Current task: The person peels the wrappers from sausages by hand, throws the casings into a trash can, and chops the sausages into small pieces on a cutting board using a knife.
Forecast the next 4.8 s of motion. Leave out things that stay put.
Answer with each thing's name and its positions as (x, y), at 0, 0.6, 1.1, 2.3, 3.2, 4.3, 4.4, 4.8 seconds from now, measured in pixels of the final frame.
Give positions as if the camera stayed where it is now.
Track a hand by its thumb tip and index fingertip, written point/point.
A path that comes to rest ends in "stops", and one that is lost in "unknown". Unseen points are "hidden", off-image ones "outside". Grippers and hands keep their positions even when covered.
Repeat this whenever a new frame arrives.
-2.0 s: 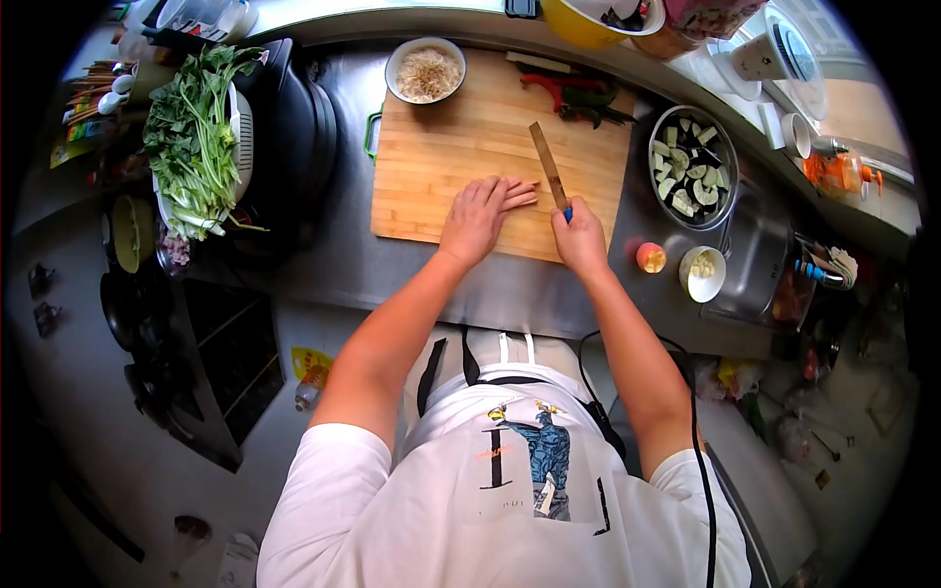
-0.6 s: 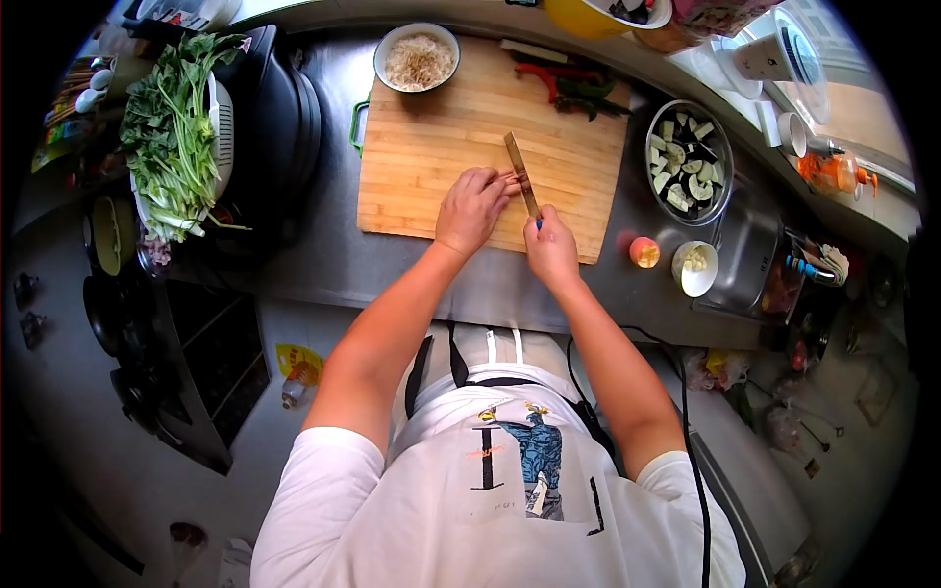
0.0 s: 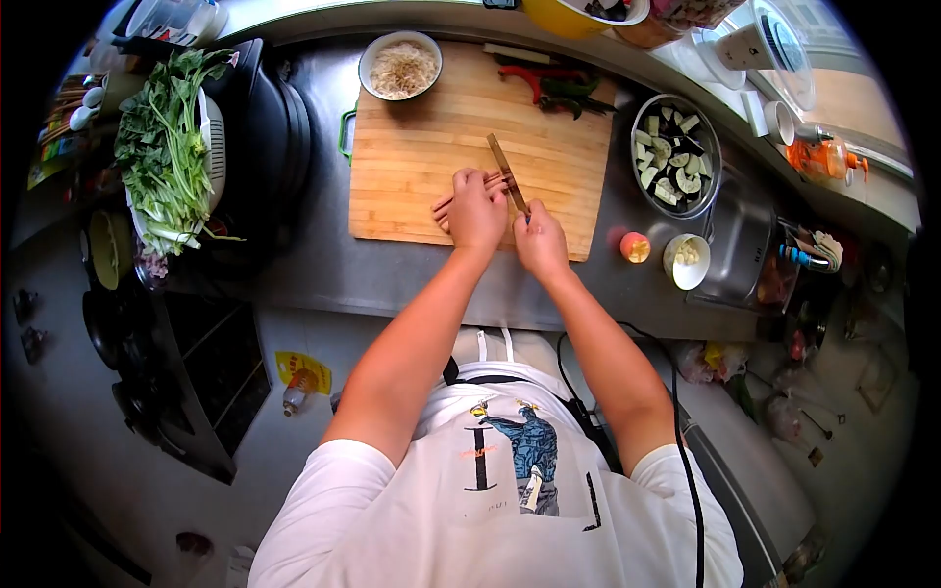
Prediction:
cleaver with blue handle: (509, 176) (504, 178) (499, 177) (496, 185) (488, 183) stops
left hand: (499, 191)/(485, 177) (496, 187)/(482, 178) (495, 188)/(482, 180) (486, 195)/(472, 182) (485, 195)/(470, 181) (478, 202)/(459, 188) stops
right hand: (521, 214)/(526, 213) (518, 219)/(525, 221) (514, 215)/(521, 217) (513, 226)/(518, 227) (506, 221)/(509, 214) (504, 226)/(510, 227) stops

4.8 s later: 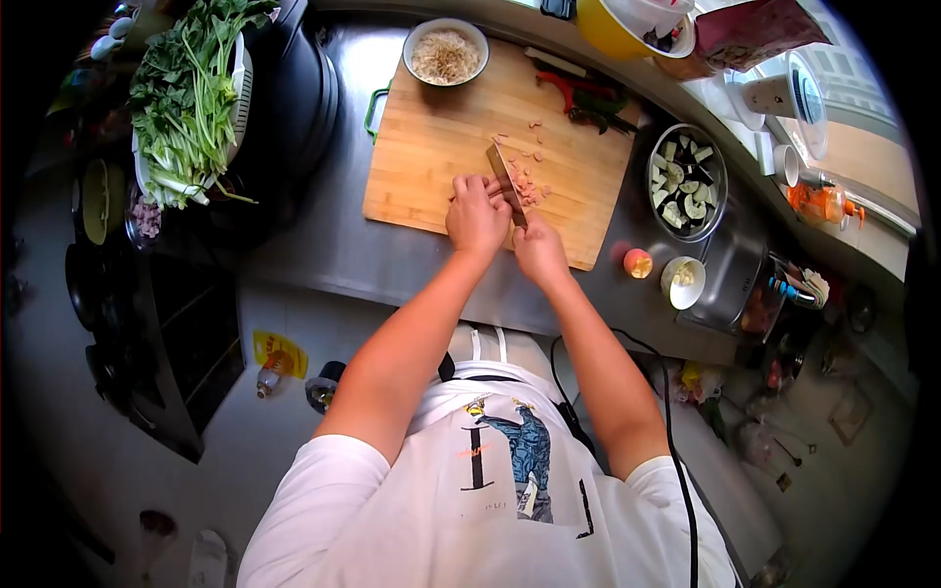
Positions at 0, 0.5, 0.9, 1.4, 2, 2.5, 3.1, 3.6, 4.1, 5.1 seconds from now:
left hand: (498, 200)/(483, 184) (497, 199)/(481, 184) (493, 198)/(479, 184) (487, 204)/(476, 186) (486, 197)/(472, 178) (476, 216)/(464, 188) (495, 198)/(484, 179) (495, 193)/(480, 180) (497, 189)/(480, 176) (491, 195)/(474, 181)
right hand: (519, 227)/(522, 226) (515, 220)/(517, 209) (511, 221)/(514, 215) (512, 231)/(514, 225) (510, 225)/(512, 217) (507, 229)/(508, 215) (521, 223)/(525, 215) (516, 218)/(520, 206) (518, 218)/(520, 204) (512, 221)/(513, 211)

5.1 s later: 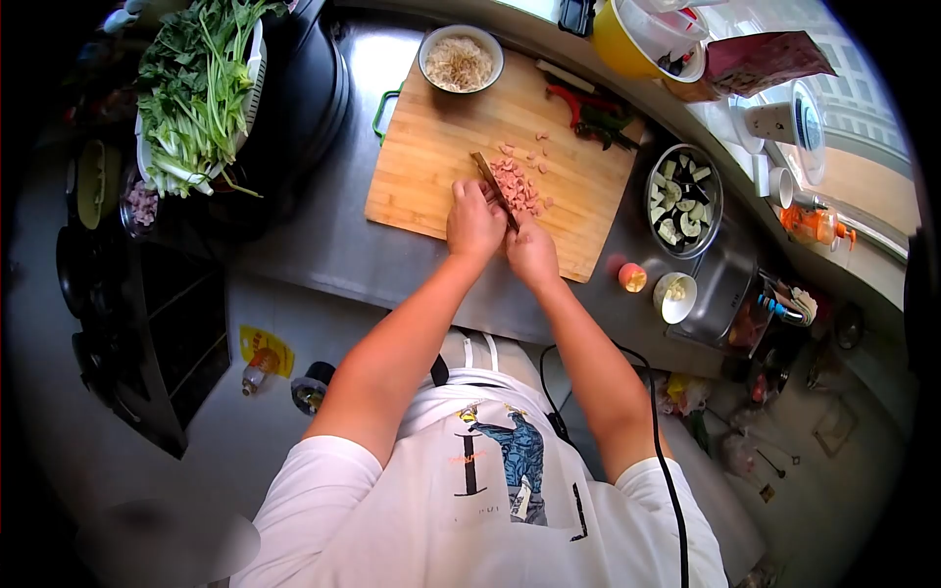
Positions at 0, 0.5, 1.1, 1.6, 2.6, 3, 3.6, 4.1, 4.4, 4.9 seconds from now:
cleaver with blue handle: (497, 193) (495, 193) (492, 195) (492, 195) (491, 203) (483, 200) (479, 201) (484, 204) (478, 201) (475, 204)
left hand: (495, 204)/(480, 189) (490, 204)/(476, 188) (484, 211)/(468, 188) (485, 207)/(471, 189) (480, 208)/(470, 192) (481, 202)/(467, 194) (475, 206)/(463, 196) (472, 208)/(465, 212) stops
right hand: (514, 230)/(515, 221) (512, 231)/(513, 222) (509, 233)/(511, 225) (508, 233)/(509, 224) (506, 241)/(509, 236) (501, 236)/(502, 225) (497, 239)/(499, 226) (502, 242)/(506, 238) (495, 238)/(499, 234) (495, 241)/(498, 237)

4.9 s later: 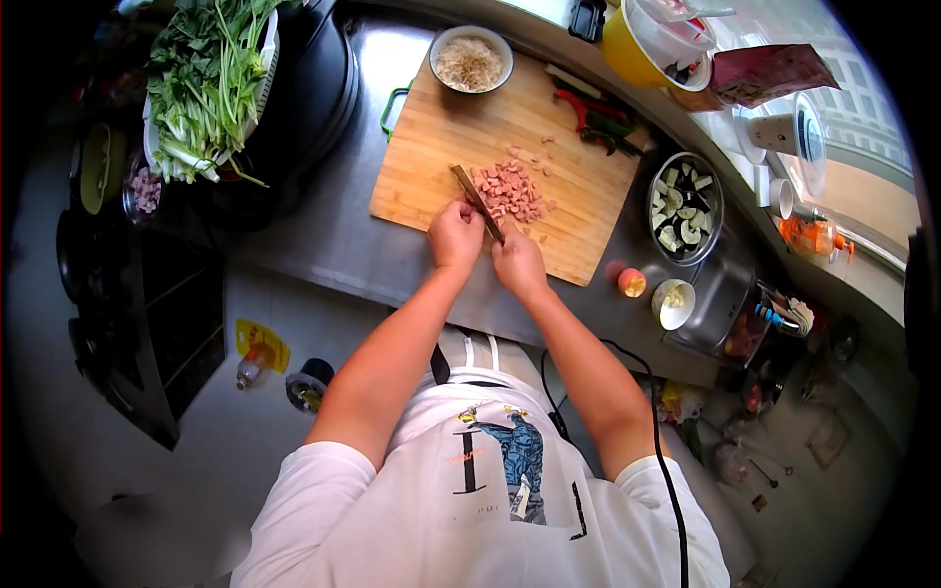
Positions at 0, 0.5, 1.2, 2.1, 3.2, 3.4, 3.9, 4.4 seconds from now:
cleaver with blue handle: (479, 204) (470, 202) (530, 196) (529, 220) (531, 226) (520, 233) (545, 231) (552, 241)
bunch of pink sausage strips and pieces: (507, 193) (507, 188) (507, 188) (507, 188) (527, 188) stops
left hand: (475, 210)/(469, 212) (460, 199)/(453, 200) (507, 176)/(502, 172) (472, 160)/(468, 156) (543, 219)/(543, 168) (540, 199)/(539, 158) (539, 216)/(543, 167) (535, 185)/(537, 146)
right hand: (497, 242)/(500, 237) (488, 240)/(491, 235) (522, 236)/(532, 237) (550, 247)/(555, 234) (541, 251)/(564, 235) (539, 260)/(562, 245) (561, 262)/(584, 250) (570, 277)/(596, 265)

